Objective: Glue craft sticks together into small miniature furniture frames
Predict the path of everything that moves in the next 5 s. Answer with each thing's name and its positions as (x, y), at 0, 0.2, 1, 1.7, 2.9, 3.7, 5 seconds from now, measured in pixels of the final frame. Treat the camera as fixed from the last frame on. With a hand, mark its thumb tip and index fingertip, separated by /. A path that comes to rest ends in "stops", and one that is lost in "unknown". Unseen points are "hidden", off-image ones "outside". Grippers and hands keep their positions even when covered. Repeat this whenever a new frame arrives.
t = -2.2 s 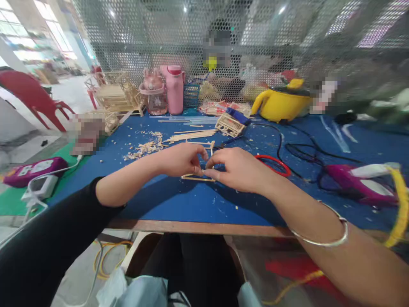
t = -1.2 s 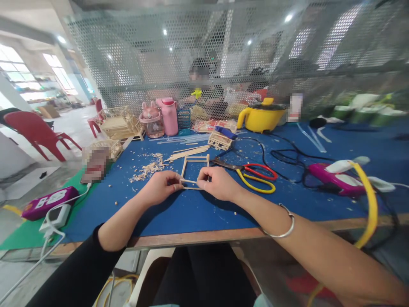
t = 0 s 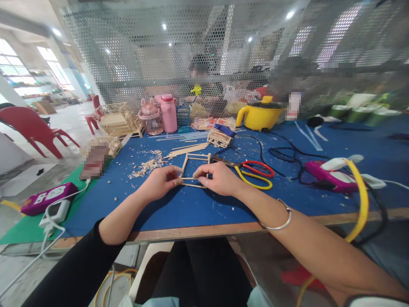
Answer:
right hand: (201, 178)/(194, 180) (200, 178)/(193, 180) (201, 178)/(195, 180) (197, 185)/(193, 174) (205, 184)/(202, 183) (199, 183)/(202, 184) (201, 182)/(200, 174)

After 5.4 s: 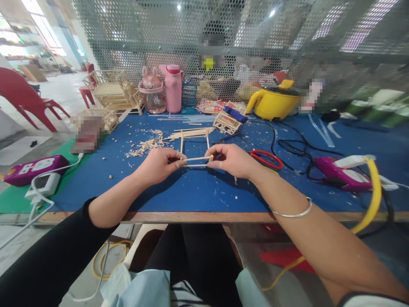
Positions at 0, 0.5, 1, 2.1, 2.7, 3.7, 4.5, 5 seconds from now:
left hand: (185, 161)/(186, 162) (184, 164)/(185, 165) (185, 164)/(184, 164) (186, 149)/(184, 150) (189, 156)/(188, 146) (190, 156)/(190, 151) (191, 155)/(189, 152) (189, 151)/(186, 151)
right hand: (207, 165)/(205, 160) (207, 167)/(205, 164) (206, 166)/(205, 161) (204, 155)/(204, 156) (208, 156)/(207, 157) (208, 159)/(207, 161) (204, 157)/(206, 159) (209, 156)/(210, 141)

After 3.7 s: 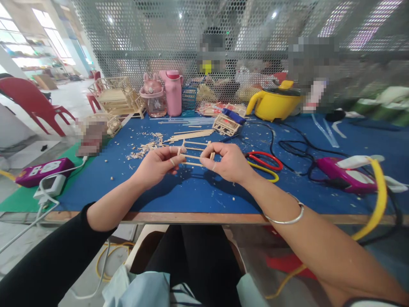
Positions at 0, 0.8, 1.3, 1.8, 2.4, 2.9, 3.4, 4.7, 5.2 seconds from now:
craft stick furniture frame: (195, 153) (196, 153) (193, 148) (192, 150) (191, 151) (191, 157) stops
left hand: (187, 157)/(188, 153) (188, 156)/(187, 154) (185, 152)/(183, 153) (184, 153)/(183, 153) (180, 161)/(185, 153) (183, 175)/(188, 173) stops
right hand: (205, 160)/(203, 163) (201, 159)/(202, 161) (205, 157)/(206, 143) (204, 155)/(204, 147) (205, 161)/(205, 158) (206, 171)/(206, 170) (208, 171)/(205, 171) (208, 172)/(202, 170) (231, 121)/(235, 111)

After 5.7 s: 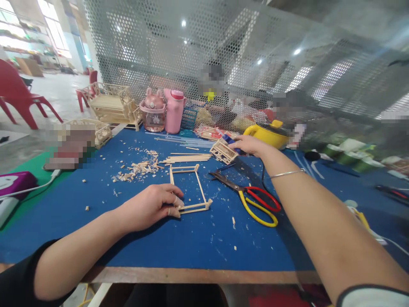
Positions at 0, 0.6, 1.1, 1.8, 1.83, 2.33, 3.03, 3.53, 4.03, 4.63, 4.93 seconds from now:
craft stick furniture frame: (189, 188) (189, 180) (192, 182) (189, 183) (189, 183) (200, 184) (196, 184) (198, 186) stops
blue hot glue gun: (231, 140) (255, 185) (244, 200) (240, 142) (237, 142) (235, 150) stops
left hand: (182, 212)/(183, 212) (179, 209)/(176, 212) (181, 214)/(181, 212) (183, 211)/(183, 213) (183, 211)/(183, 214) (184, 227)/(185, 224) (188, 225)/(183, 182) (185, 221)/(175, 182) (181, 219)/(167, 179) (183, 215)/(171, 181) (182, 215)/(175, 183)
right hand: (228, 146)/(230, 145) (258, 200)/(247, 192) (249, 218)/(238, 211) (236, 149)/(238, 140) (233, 148)/(235, 138) (215, 222)/(206, 223) (199, 207)/(194, 207) (202, 211)/(194, 211) (200, 211)/(196, 214) (208, 214)/(201, 216) (221, 205)/(212, 202)

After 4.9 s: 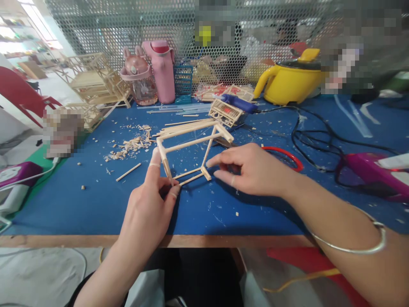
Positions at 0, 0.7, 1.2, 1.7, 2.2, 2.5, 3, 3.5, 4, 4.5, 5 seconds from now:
left hand: (174, 185)/(162, 153) (171, 187)/(159, 151) (172, 184)/(164, 153) (172, 184)/(167, 155) (172, 188)/(157, 152) (171, 197)/(149, 154) (175, 186)/(166, 157) (174, 185)/(165, 157) (173, 184)/(163, 153) (171, 185)/(167, 158) (169, 197)/(156, 155)
right hand: (219, 171)/(209, 169) (207, 177)/(204, 182) (206, 177)/(206, 183) (211, 173)/(201, 169) (203, 176)/(199, 179) (203, 176)/(197, 178) (201, 176)/(197, 178) (201, 177)/(196, 178) (221, 177)/(211, 176) (207, 182)/(205, 181) (196, 182)/(196, 186)

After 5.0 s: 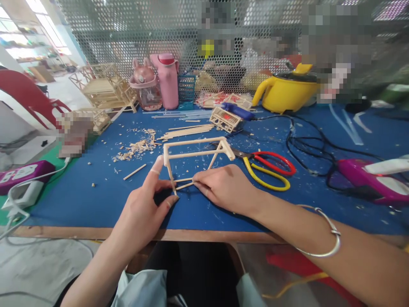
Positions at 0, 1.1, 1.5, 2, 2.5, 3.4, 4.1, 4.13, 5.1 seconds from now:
craft stick furniture frame: (195, 162) (197, 163) (208, 161) (201, 163) (200, 159) (208, 138) (196, 147) (198, 147) (211, 134)
left hand: (172, 194)/(162, 157) (175, 194)/(164, 157) (181, 189)/(164, 157) (181, 186)/(164, 159) (177, 184)/(162, 159) (188, 149)/(183, 133) (190, 149)/(184, 134) (191, 150)/(185, 135) (193, 146)/(187, 137)
right hand: (197, 181)/(197, 185) (198, 185)/(198, 190) (197, 186)/(198, 190) (205, 193)/(197, 188) (201, 190)/(197, 173) (205, 139)/(212, 124) (209, 133)/(218, 122) (209, 134)/(218, 122) (205, 138)/(215, 131)

